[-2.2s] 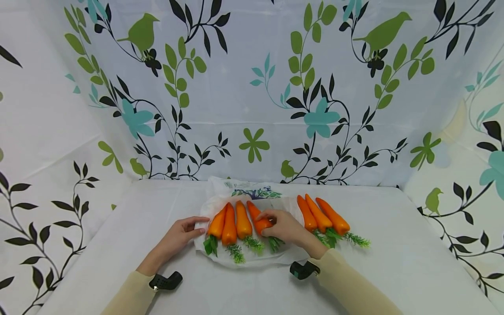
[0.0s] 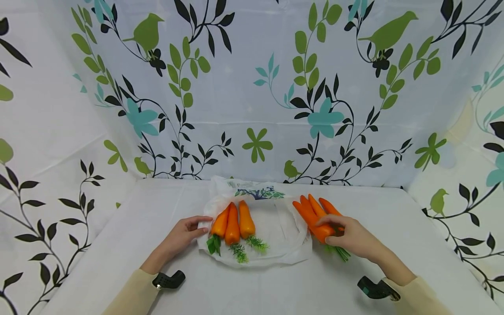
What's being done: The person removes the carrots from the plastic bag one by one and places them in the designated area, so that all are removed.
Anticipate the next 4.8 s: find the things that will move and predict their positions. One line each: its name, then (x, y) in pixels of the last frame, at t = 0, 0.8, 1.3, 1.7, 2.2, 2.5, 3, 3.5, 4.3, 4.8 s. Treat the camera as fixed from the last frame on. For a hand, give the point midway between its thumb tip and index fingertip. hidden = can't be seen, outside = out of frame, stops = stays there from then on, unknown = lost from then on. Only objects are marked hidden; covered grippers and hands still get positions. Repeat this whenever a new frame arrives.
orange carrot with green stalks: (313, 221) (341, 218) (355, 215) stops
right hand: (316, 231) (343, 226) (353, 222) (355, 223) (351, 222) (349, 222) (351, 219) (354, 215) (334, 212) (304, 216)

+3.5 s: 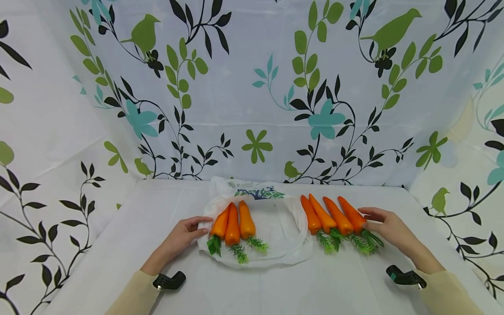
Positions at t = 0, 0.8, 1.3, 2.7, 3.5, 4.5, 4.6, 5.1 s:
light orange carrot with feathery leaves: (246, 220) (246, 220) (246, 220) (246, 220) (246, 220) (251, 219) (253, 219) (258, 218)
right hand: (354, 216) (334, 213) (304, 217) (246, 223) (238, 227) (247, 225) (248, 224) (253, 223)

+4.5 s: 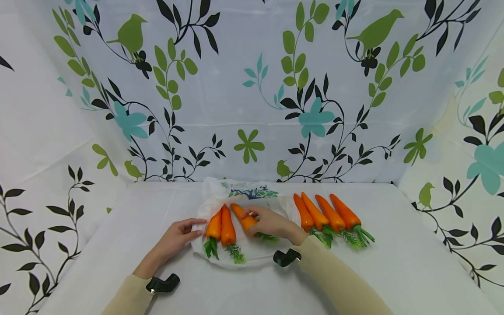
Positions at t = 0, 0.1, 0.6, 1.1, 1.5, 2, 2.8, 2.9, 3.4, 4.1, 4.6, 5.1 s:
light orange carrot with feathery leaves: (245, 220) (247, 220) (252, 218) (256, 217) (263, 219) (275, 218) (304, 215) (308, 215) (326, 211) (347, 209) (358, 208) (362, 212)
right hand: (241, 225) (242, 225) (247, 223) (253, 225) (262, 226) (275, 226) (304, 223) (308, 222) (324, 218) (345, 214) (354, 214) (359, 217)

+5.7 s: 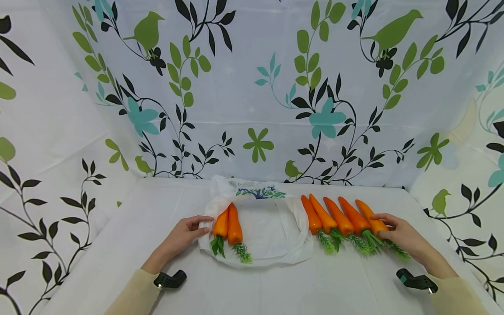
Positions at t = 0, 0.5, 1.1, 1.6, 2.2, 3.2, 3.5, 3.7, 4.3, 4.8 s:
right hand: (367, 225) (366, 225) (372, 222) (366, 217) (339, 216) (285, 220) (270, 222) (261, 222) (239, 225) (231, 228)

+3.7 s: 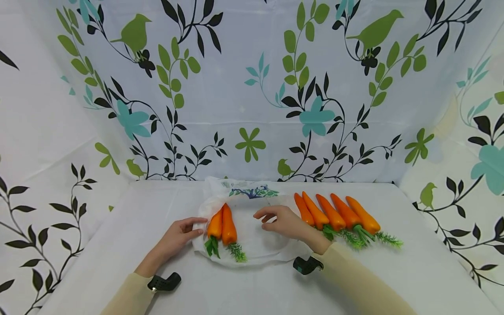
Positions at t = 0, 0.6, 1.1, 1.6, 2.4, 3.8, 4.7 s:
deep orange carrot with feathery leaves: (228, 225) (228, 225) (228, 225) (229, 225) (235, 222) (247, 218) (290, 217)
right hand: (254, 221) (233, 225) (225, 228) (222, 234) (230, 231) (245, 226) (290, 223)

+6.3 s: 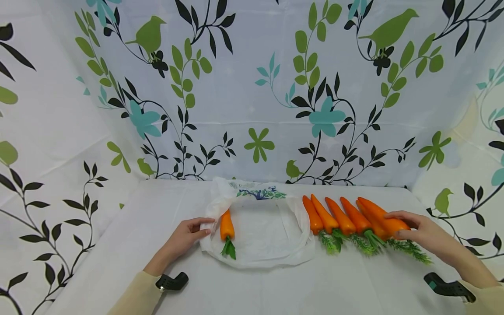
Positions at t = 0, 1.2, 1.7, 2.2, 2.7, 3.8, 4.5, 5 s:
deep orange carrot with feathery leaves: (384, 219) (399, 225) (392, 227) (393, 226) (398, 226) stops
right hand: (382, 224) (398, 229) (391, 231) (391, 230) (395, 224) (338, 217) (284, 219) (256, 220)

